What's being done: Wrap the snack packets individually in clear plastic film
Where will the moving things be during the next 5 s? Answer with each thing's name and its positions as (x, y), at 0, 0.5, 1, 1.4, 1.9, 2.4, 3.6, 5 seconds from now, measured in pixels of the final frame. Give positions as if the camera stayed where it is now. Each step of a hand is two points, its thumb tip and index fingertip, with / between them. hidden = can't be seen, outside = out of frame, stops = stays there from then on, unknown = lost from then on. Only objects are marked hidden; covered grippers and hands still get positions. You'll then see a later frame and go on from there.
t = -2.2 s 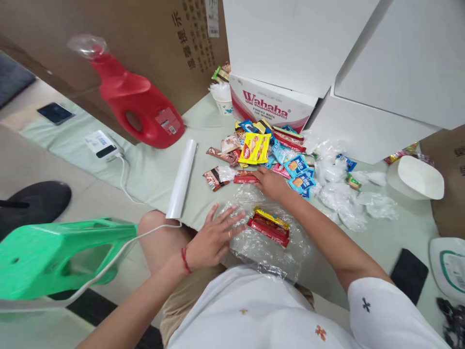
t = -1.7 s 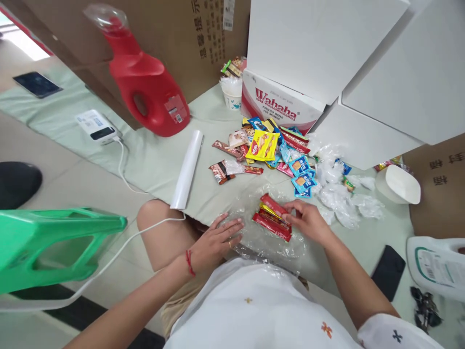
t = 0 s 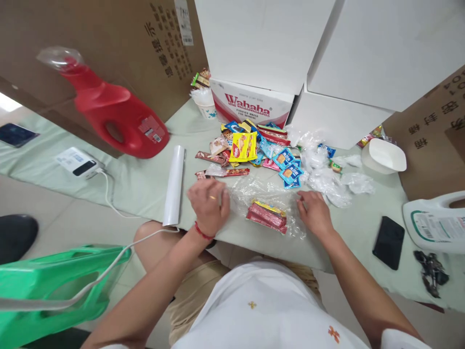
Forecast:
bundle of red and yellow snack packets: (267, 217) (272, 216) (261, 209) (275, 214) (271, 217) (266, 217) (262, 215) (400, 198)
clear plastic film sheet: (264, 204) (264, 206) (263, 210) (281, 218) (278, 220) (266, 217) (261, 214) (398, 197)
left hand: (229, 191)/(230, 181) (265, 217)/(273, 212) (228, 190)/(222, 190) (261, 207)/(263, 207) (263, 227)/(273, 212) (264, 232)/(271, 213) (253, 230)/(266, 216) (284, 217)/(280, 202)
right hand: (297, 200)/(295, 194) (274, 199)/(271, 198) (264, 225)/(249, 216) (263, 229)/(252, 218) (303, 231)/(291, 217) (268, 221)/(266, 213) (267, 230)/(258, 221) (393, 196)/(406, 191)

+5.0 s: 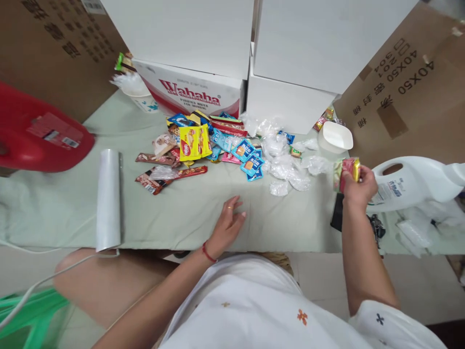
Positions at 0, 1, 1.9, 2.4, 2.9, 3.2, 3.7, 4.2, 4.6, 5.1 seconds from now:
bundle of red and yellow snack packets: (347, 174) (310, 148) (316, 135) stops
clear plastic film sheet: (345, 174) (309, 148) (316, 135) stops
clear plastic film sheet: hidden (302, 163) (302, 163) (302, 163) (302, 163) (300, 159) (266, 183) (235, 216) (242, 212) (226, 218)
left hand: (245, 212)/(242, 197) (238, 224)/(244, 221) (239, 224)/(245, 222) (237, 225)/(245, 222) (237, 224)/(245, 222) (237, 226)/(245, 224) (237, 216)/(240, 214) (228, 218)/(224, 219) (205, 215)/(207, 225) (235, 225)/(232, 228)
right hand: (341, 173)/(351, 168) (315, 146)/(318, 144) (310, 144)/(311, 146) (307, 147)/(308, 143) (311, 131)/(315, 126) (298, 148)/(292, 143) (276, 176)/(273, 178) (254, 207)/(253, 198) (261, 204)/(261, 202) (234, 229)/(235, 219)

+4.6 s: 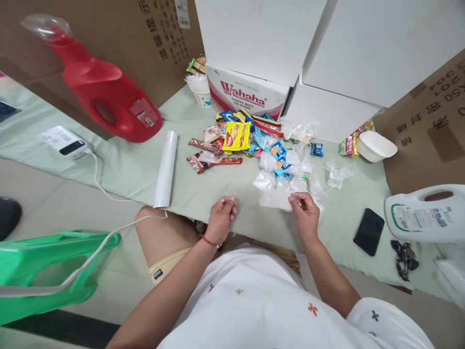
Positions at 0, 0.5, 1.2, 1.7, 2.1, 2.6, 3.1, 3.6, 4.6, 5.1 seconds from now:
clear plastic film sheet: (276, 199) (261, 201) (258, 202) (256, 192) (254, 205) (268, 207) (277, 221) (275, 213) (253, 206) (252, 214)
left hand: (240, 196)/(238, 206) (264, 211)/(258, 214) (249, 204)/(248, 207) (236, 189)/(232, 197) (238, 183)/(231, 189) (246, 197)/(241, 197) (258, 203)/(258, 204) (255, 201)/(247, 204) unknown
right hand: (290, 198)/(290, 197) (262, 214)/(263, 207) (276, 195)/(277, 183) (281, 194)/(277, 194) (286, 237)/(278, 235) (269, 194)/(268, 199) (300, 200)/(301, 202) (310, 202)/(310, 205) (290, 215)/(288, 217) (291, 215)/(289, 215)

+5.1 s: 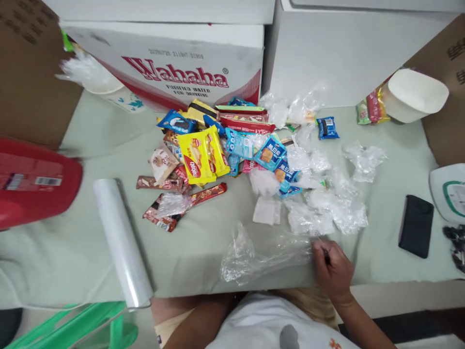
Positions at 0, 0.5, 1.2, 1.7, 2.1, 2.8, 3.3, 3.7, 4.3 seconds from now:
clear plastic film sheet: (265, 258) (278, 255) (308, 298) (282, 259) (257, 275) (246, 245) (241, 270) (245, 273) (243, 265)
right hand: (318, 247)/(314, 246) (337, 267)/(333, 261) (353, 283)/(336, 253) (324, 253)/(318, 245) (315, 259)/(307, 249) (346, 295)/(339, 272) (296, 310)/(284, 311) outside/(292, 346) (273, 212)/(264, 195)

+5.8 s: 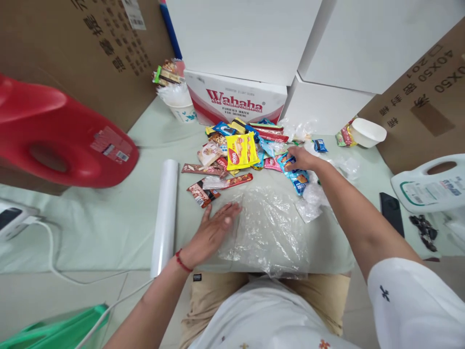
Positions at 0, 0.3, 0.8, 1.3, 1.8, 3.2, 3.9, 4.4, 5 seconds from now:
blue biscuit packet: (288, 161) (293, 160) (260, 212) (261, 211) (261, 211) (257, 223) stops
blue biscuit packet: (291, 165) (296, 163) (262, 222) (268, 225) (269, 225) (254, 226) hidden hidden hidden
pair of blue biscuit packets: (299, 180) (299, 180) (299, 180) (299, 180) (299, 180) (299, 180) (299, 178) (295, 176) (324, 163)
left hand: (234, 224)/(244, 211) (247, 249)/(246, 212) (234, 227)/(245, 213) (231, 224)/(243, 213) (238, 234)/(243, 215) (233, 211)/(244, 197) (234, 210)/(244, 197) (235, 210)/(243, 198) (228, 205)/(237, 199)
right hand: (286, 170)/(287, 160) (297, 160)/(301, 155) (263, 218)/(263, 210) (241, 282)/(242, 283) (274, 236)/(272, 216) (257, 210)/(253, 199) (300, 186)/(309, 183) (292, 174)/(302, 167) (324, 161)/(326, 154)

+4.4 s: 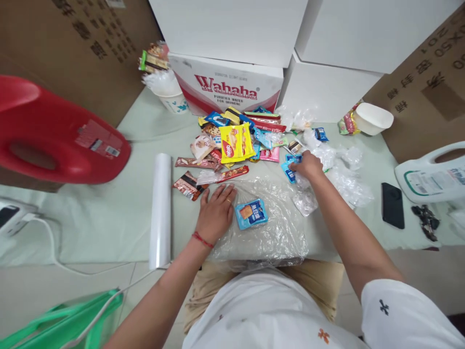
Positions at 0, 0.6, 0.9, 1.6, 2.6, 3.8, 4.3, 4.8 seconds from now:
clear plastic film sheet: (262, 225) (262, 225) (262, 225) (259, 227) (264, 228) (251, 220) (243, 215) (252, 214)
blue biscuit packet: (251, 213) (251, 213) (251, 213) (251, 213) (252, 216) (247, 222) (243, 218) (246, 216)
pair of blue biscuit packets: (292, 168) (319, 155) (253, 210) (251, 215) (251, 232) (251, 219) (244, 214) (244, 213)
left hand: (230, 205)/(239, 192) (222, 200)/(231, 194) (214, 210)/(224, 206) (233, 193)/(239, 181) (244, 233)/(245, 228) (238, 239)/(250, 239) (224, 219)/(223, 222) (220, 219)/(219, 225)
right hand: (289, 166)/(300, 158) (319, 152)/(322, 144) (250, 207)/(245, 203) (263, 188)/(261, 188) (263, 240)/(264, 236) (267, 216)/(260, 214) (256, 200)/(255, 200) (244, 231)/(234, 216)

